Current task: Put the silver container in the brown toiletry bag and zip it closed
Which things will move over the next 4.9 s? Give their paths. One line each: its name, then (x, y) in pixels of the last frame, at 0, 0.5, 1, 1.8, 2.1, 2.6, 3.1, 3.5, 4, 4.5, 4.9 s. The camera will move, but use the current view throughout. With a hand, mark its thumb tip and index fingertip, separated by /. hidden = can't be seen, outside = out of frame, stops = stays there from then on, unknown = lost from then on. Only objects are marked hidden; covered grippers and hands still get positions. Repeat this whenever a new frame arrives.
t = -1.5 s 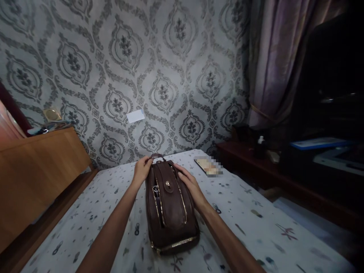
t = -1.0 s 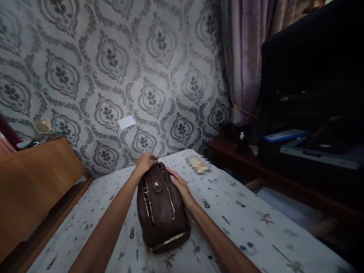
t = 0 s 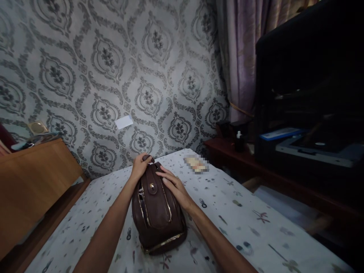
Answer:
left hand: (151, 156)/(151, 161) (154, 161)/(152, 163) (152, 159)/(151, 162) (153, 159)/(152, 163) (155, 162)/(153, 164) (153, 161)/(152, 165) (153, 162)/(152, 165) (140, 168)/(141, 166) (138, 162)/(141, 165) (140, 166)/(140, 169) (157, 167)/(156, 166)
right hand: (163, 179)/(156, 173) (162, 179)/(156, 173) (162, 179)/(158, 166) (159, 184)/(158, 167) (158, 184)/(158, 167) (163, 183)/(156, 174) (156, 191)/(158, 172) (155, 187)/(155, 172) (158, 189)/(156, 174) (158, 190)/(155, 175) (160, 192)/(159, 174)

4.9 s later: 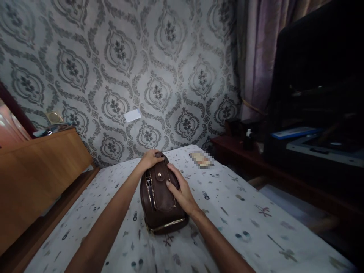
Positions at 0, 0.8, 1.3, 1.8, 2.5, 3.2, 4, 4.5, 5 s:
left hand: (164, 158)/(163, 158) (166, 166)/(164, 159) (165, 173)/(164, 162) (161, 160)/(162, 157) (162, 156)/(160, 154) (159, 151)/(158, 155) (159, 155)/(158, 155) (148, 160)/(147, 161) (146, 157)/(147, 160)
right hand: (167, 180)/(166, 164) (168, 178)/(168, 163) (167, 181)/(166, 165) (161, 190)/(163, 167) (163, 186)/(163, 168) (165, 173)/(163, 161) (166, 173)/(164, 162) (145, 194)/(144, 179) (145, 195)/(143, 180)

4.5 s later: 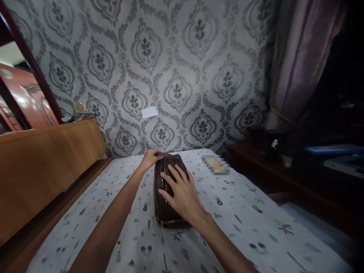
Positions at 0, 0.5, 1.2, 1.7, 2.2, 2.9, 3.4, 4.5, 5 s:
left hand: (163, 157)/(162, 158) (161, 154)/(162, 156) (163, 159)/(166, 156) (176, 157)/(173, 159) (177, 158)/(174, 159) (164, 160)/(163, 159) (163, 160)/(163, 160) (161, 160)/(161, 162) (162, 164)/(161, 165)
right hand: (161, 189)/(160, 174) (160, 189)/(158, 174) (173, 182)/(172, 170) (183, 179)/(181, 170) (183, 179)/(180, 171) (171, 185)/(167, 176) (162, 192)/(162, 177) stops

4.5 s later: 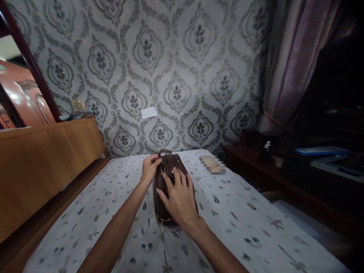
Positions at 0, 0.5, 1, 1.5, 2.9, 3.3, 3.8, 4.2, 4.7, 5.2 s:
left hand: (162, 159)/(161, 161) (162, 163)/(161, 164) (177, 161)/(175, 160) (178, 160)/(175, 161) (179, 166)/(177, 162) (178, 164)/(177, 162) (177, 162)/(178, 163) stops
right hand: (160, 187)/(163, 173) (160, 188)/(164, 174) (180, 185)/(182, 172) (181, 181)/(181, 172) (188, 189)/(187, 175) (187, 194)/(188, 175) (188, 197)/(190, 170) (189, 197)/(187, 171) (189, 197)/(188, 169) (176, 201)/(169, 190)

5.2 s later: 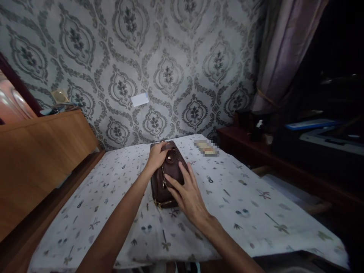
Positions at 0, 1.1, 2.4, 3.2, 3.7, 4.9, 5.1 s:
left hand: (169, 147)/(172, 149) (173, 146)/(171, 148) (177, 148)/(171, 150) (177, 149)/(173, 149) (159, 154)/(161, 150) (157, 150)/(156, 157) (157, 152)/(157, 157)
right hand: (172, 185)/(164, 176) (160, 179)/(161, 166) (157, 180)/(157, 165) (160, 180)/(161, 166) (161, 179)/(160, 164) (162, 179)/(157, 167) (162, 179)/(158, 167)

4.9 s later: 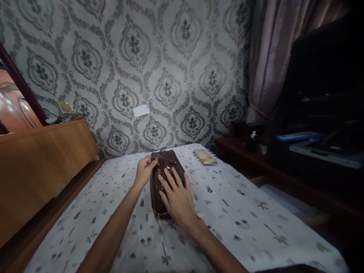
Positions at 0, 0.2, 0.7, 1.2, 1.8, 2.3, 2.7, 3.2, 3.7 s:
right hand: (162, 189)/(158, 176) (162, 189)/(158, 176) (163, 189)/(159, 176) (172, 192)/(173, 177) (174, 195)/(179, 178) (171, 197)/(174, 179) (170, 196)/(173, 179) (174, 199)/(177, 180) (183, 194)/(188, 178)

